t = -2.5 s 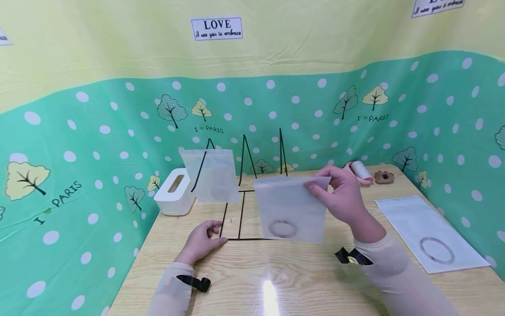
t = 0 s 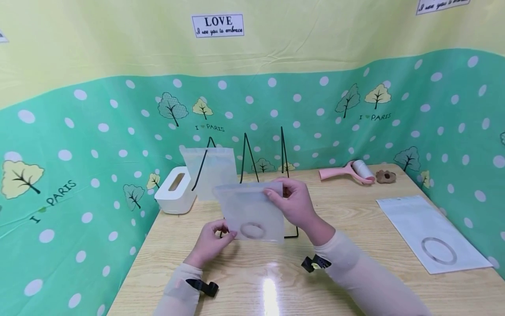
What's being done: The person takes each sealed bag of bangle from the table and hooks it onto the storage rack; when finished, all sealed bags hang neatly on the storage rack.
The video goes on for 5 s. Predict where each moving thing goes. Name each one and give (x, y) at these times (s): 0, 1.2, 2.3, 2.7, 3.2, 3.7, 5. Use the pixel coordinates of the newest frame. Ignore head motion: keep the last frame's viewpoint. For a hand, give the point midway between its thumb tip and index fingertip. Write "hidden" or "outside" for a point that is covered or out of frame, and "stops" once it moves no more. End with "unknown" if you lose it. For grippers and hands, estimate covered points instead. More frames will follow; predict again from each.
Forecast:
translucent sealed bag with bangle: (250, 212) (246, 202) (245, 187) (246, 180) (246, 177) stops
left hand: (231, 235) (224, 225) (221, 206) (222, 200) (223, 195) (224, 195) (220, 202)
right hand: (264, 191) (258, 184) (263, 170) (262, 162) (263, 158) (264, 158) (288, 161)

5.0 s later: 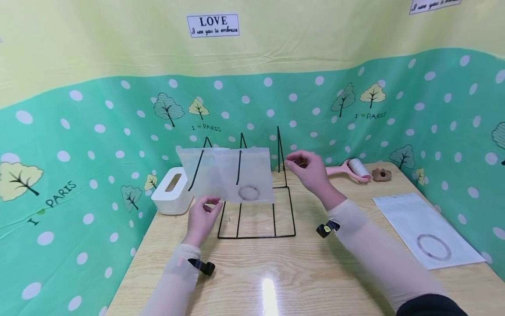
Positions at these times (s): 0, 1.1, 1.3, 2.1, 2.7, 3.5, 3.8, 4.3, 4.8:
translucent sealed bag with bangle: (425, 230) (425, 230) (425, 230) (425, 230) (425, 230) (425, 230) (425, 230) (400, 231) (394, 233)
left hand: (217, 203) (218, 223) (218, 224) (220, 230) stops
right hand: (284, 161) (342, 165) (354, 165) (389, 175) (398, 187) (401, 193) (397, 197) (395, 198) (393, 199)

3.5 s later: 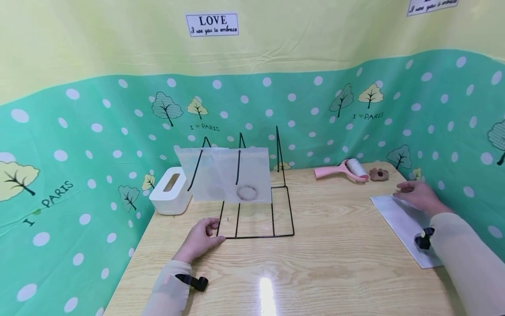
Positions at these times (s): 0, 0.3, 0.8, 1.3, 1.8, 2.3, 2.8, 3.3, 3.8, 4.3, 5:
translucent sealed bag with bangle: (410, 226) (410, 226) (406, 229) (400, 230) (397, 233) (389, 223) hidden hidden (361, 192) (361, 193) (342, 195)
right hand: (398, 192) (395, 197) (393, 197) (391, 198) (387, 199) (386, 189) (386, 177) (385, 175) (385, 173) (382, 167) (365, 172)

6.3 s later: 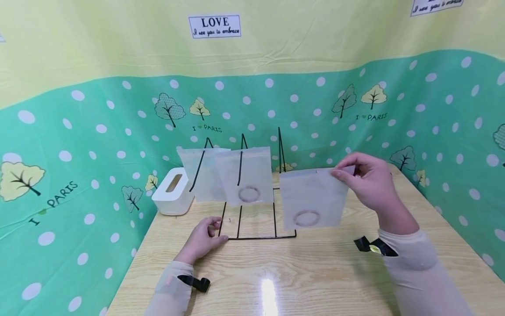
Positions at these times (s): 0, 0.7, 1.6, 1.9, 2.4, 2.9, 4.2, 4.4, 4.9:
translucent sealed bag with bangle: (314, 198) (298, 202) (280, 200) (279, 198) (278, 190) (277, 180) (279, 173) stops
left hand: (221, 230) (240, 230) (255, 229) (255, 224) (252, 211) (252, 199) (255, 191) stops
right hand: (336, 171) (316, 173) (297, 172) (296, 170) (293, 164) (292, 154) (299, 147) (300, 148) (302, 151)

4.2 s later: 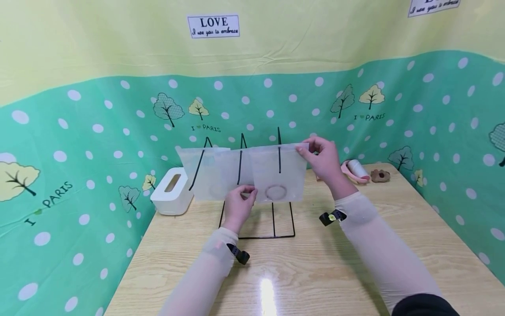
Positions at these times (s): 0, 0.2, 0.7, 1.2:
right hand: (298, 147) (299, 148) (301, 151) (305, 155)

